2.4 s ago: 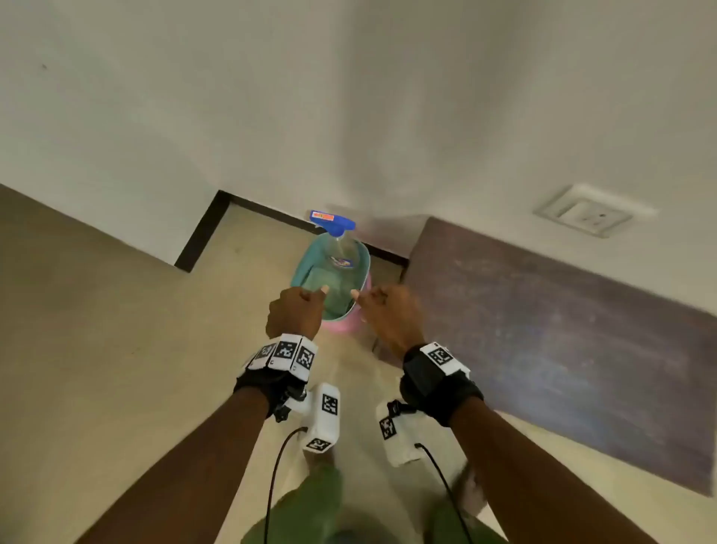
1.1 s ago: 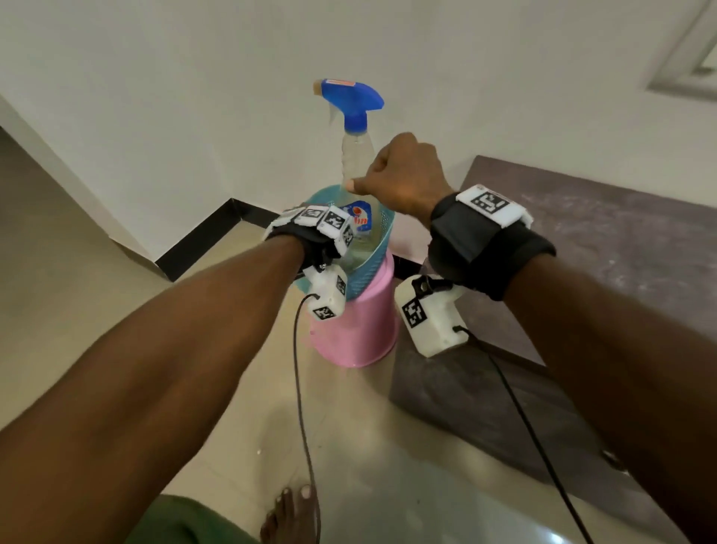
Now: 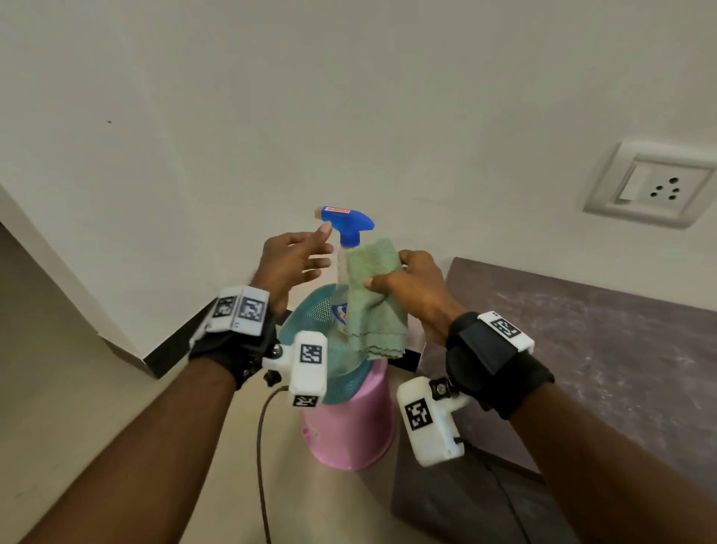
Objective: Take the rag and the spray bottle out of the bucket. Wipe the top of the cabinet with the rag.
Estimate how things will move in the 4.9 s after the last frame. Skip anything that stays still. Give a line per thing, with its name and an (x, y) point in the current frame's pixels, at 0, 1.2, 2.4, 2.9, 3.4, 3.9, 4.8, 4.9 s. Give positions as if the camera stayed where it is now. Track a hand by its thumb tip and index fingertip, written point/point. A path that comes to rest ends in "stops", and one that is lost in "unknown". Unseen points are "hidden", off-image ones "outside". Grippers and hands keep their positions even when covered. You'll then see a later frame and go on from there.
clear spray bottle with blue trigger head: (344, 275) (408, 325) outside outside outside outside outside outside
light green rag: (375, 301) (589, 318) (654, 415) (712, 428) outside outside (514, 418) (518, 421)
left hand: (332, 227)/(325, 239) (479, 126)/(437, 196) (619, 492)/(565, 517) (702, 520)/(651, 522) (696, 489)/(657, 526) outside/(704, 535) (505, 453)/(467, 491) (501, 468)/(467, 505)
right hand: (362, 285)/(372, 274) (590, 256)/(566, 279) (590, 454)/(623, 398) (710, 448)/outside outside outside (456, 475)/(475, 392) (494, 468)/(498, 393)

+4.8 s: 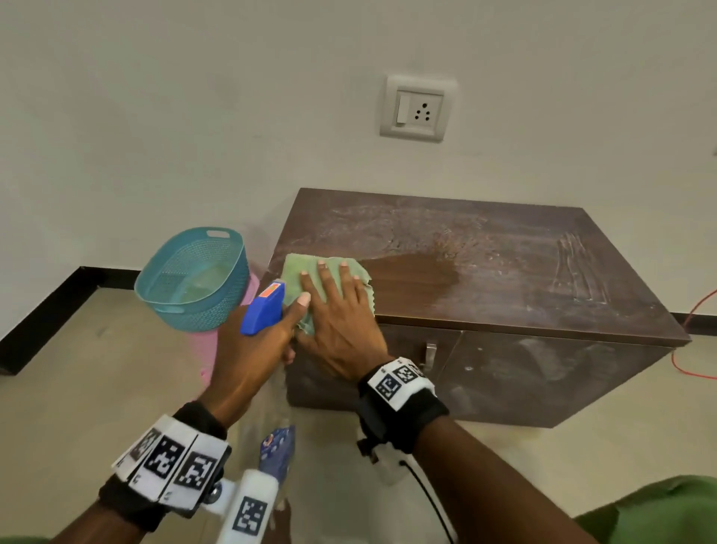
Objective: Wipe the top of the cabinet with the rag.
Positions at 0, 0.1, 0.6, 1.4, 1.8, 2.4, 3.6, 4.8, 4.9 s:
clear spray bottle with blue trigger head: (269, 413) (263, 415) (234, 398) (235, 384) (217, 356) (214, 310) (257, 289) (283, 314) (282, 311)
light green rag: (325, 280) (327, 282) (277, 289) (308, 275) (279, 241) (271, 257) (352, 194) (368, 223) (351, 233)
left hand: (306, 293)/(292, 328) (303, 302)/(290, 335) (246, 284)/(243, 307) (269, 278)/(260, 298) (251, 273)/(242, 289) (262, 242)/(254, 251) (309, 229)/(294, 240) (330, 238)/(330, 252) (330, 233)/(326, 250)
right hand: (289, 326)/(307, 277) (312, 313)/(323, 273) (286, 321)/(259, 289) (300, 286)/(302, 262) (274, 258)/(286, 257) (248, 263)/(274, 267) (336, 208)/(354, 192) (345, 243)/(357, 228) (327, 263)/(327, 236)

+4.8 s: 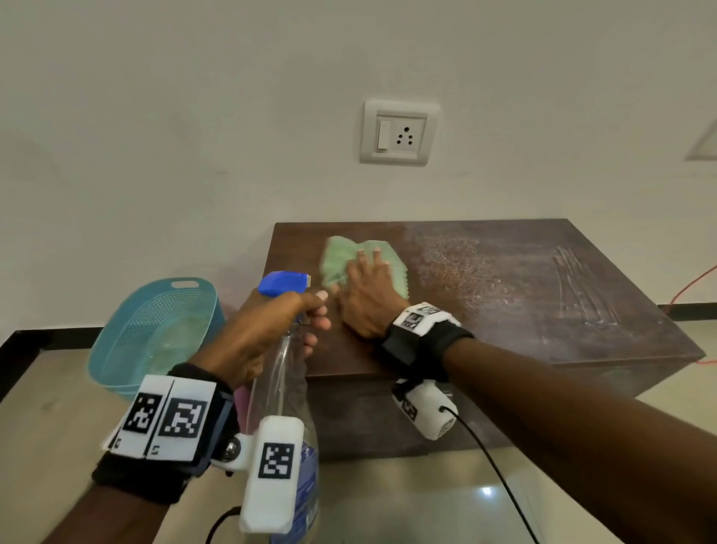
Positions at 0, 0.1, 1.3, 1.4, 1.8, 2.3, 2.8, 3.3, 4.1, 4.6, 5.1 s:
clear spray bottle with blue trigger head: (280, 395) (279, 391) (412, 470) (433, 478) (493, 476) (521, 477) (487, 475) (502, 459) (511, 453) (485, 447) (455, 419)
light green rag: (358, 260) (342, 275) (488, 337) (530, 325) (649, 303) (586, 294) (528, 318) (601, 303) (502, 310) (486, 318) (484, 296)
left hand: (326, 294)/(327, 310) (325, 287)/(323, 308) (466, 329)/(458, 346) (488, 341)/(471, 333) (554, 350)/(527, 383) (611, 349)/(550, 348) (546, 334)/(524, 355) (556, 327)/(531, 340) (589, 309)/(544, 355) (530, 285)/(509, 347) (503, 308)/(491, 331)
right hand: (336, 288)/(346, 266) (320, 314)/(315, 280) (481, 357)/(470, 336) (563, 329)/(532, 328) (690, 308)/(639, 307) (593, 306)/(587, 298) (532, 339)/(520, 308) (596, 323)/(607, 294) (482, 360)/(470, 321) (452, 363)/(435, 332) (451, 337)/(451, 302)

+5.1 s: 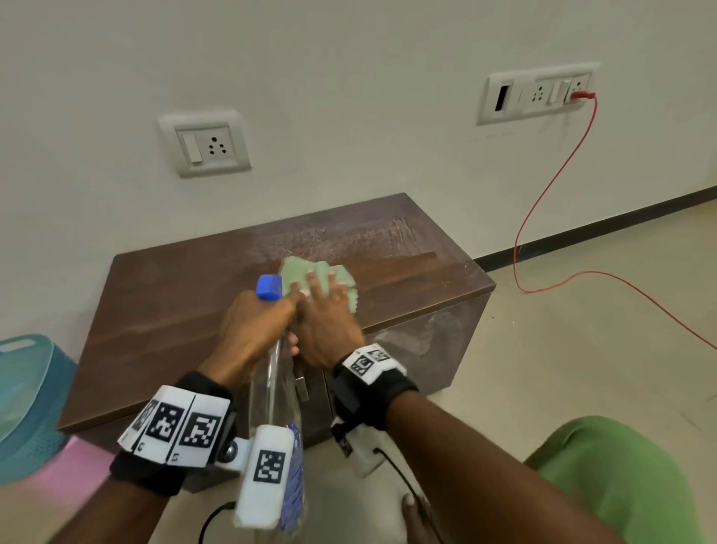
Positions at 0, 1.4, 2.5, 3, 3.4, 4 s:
clear spray bottle with blue trigger head: (273, 398) (247, 336) (228, 315) (205, 328) (263, 339) (360, 379)
light green rag: (318, 279) (321, 240) (283, 221) (225, 228) (329, 227) (391, 266)
left hand: (304, 288)/(298, 311) (265, 229)/(252, 248) (253, 231)/(245, 248) (229, 239)/(218, 256) (294, 244)/(283, 259) (390, 279)/(390, 300)
right hand: (292, 324)/(293, 292) (309, 256)/(316, 235) (286, 228)/(287, 213) (235, 245)/(229, 234) (322, 252)/(326, 230) (383, 301)/(374, 290)

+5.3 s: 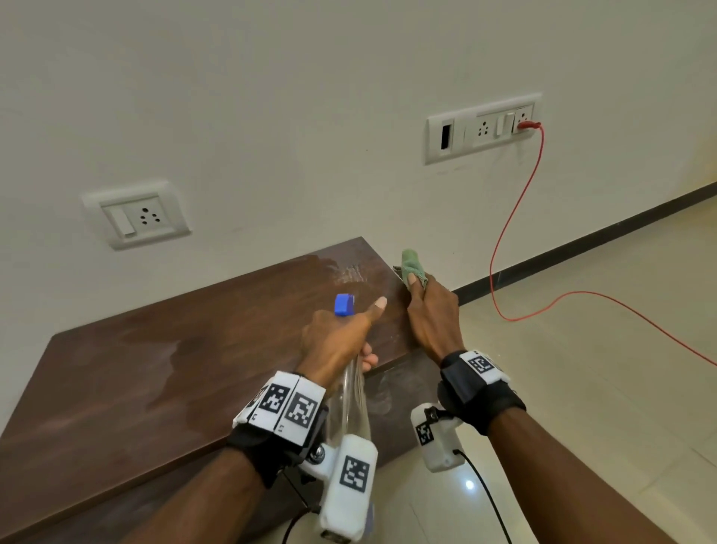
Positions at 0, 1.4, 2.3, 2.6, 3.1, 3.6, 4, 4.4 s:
clear spray bottle with blue trigger head: (351, 406) (306, 370) (335, 341) (346, 335) (344, 364) (362, 355) (361, 415) (317, 481)
light green rag: (411, 269) (321, 255) (366, 245) (378, 260) (401, 292) (373, 262) (428, 311) (407, 369)
left hand: (385, 294)/(371, 321) (325, 264)/(322, 295) (355, 255)/(349, 284) (362, 247)/(357, 276) (372, 267)/(363, 296) (386, 272)/(373, 293) (402, 314)/(383, 337) (372, 366)/(359, 400)
right hand: (414, 273)/(409, 291) (316, 274)/(310, 260) (351, 260)/(361, 253) unknown

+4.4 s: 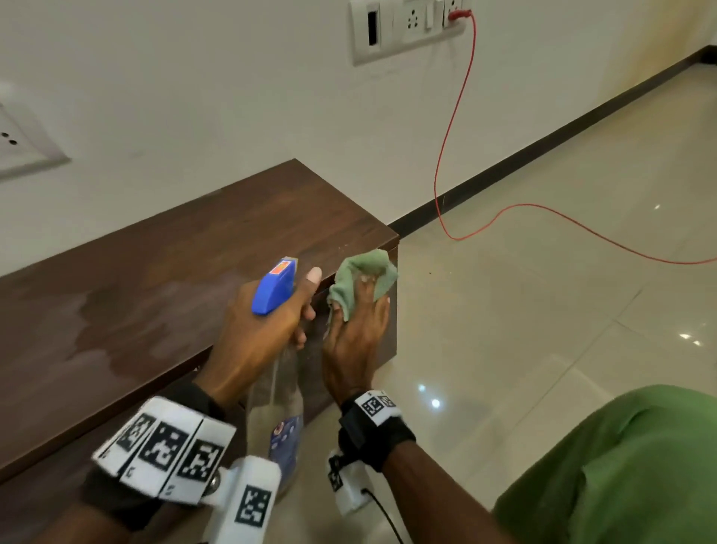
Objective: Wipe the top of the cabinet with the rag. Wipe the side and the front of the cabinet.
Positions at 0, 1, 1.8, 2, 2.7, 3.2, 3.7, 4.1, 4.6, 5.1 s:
clear spray bottle with blue trigger head: (276, 395) (295, 405) (327, 387) (332, 383) (309, 406) (286, 431) (284, 436) (298, 426) (287, 457) (299, 501)
light green rag: (361, 278) (389, 255) (404, 274) (402, 287) (394, 328) (344, 305) (375, 269) (360, 274) (363, 332) (373, 353)
left hand: (319, 266)/(312, 310) (344, 319)/(332, 333) (372, 311)/(369, 331) (375, 318)/(368, 340) (353, 324)/(342, 348) (319, 340)/(310, 369) (309, 341)/(300, 379) (304, 333)/(304, 370) (329, 347)/(313, 384) (333, 392)/(302, 437)
right hand: (340, 304)/(361, 273) (395, 266)/(396, 253) (400, 276)/(391, 270) (402, 317)/(386, 322) (383, 329)/(389, 325) (347, 313)/(349, 307) (365, 273)/(389, 263) (347, 285)/(368, 267) (369, 335)/(380, 328) (391, 348)/(386, 350)

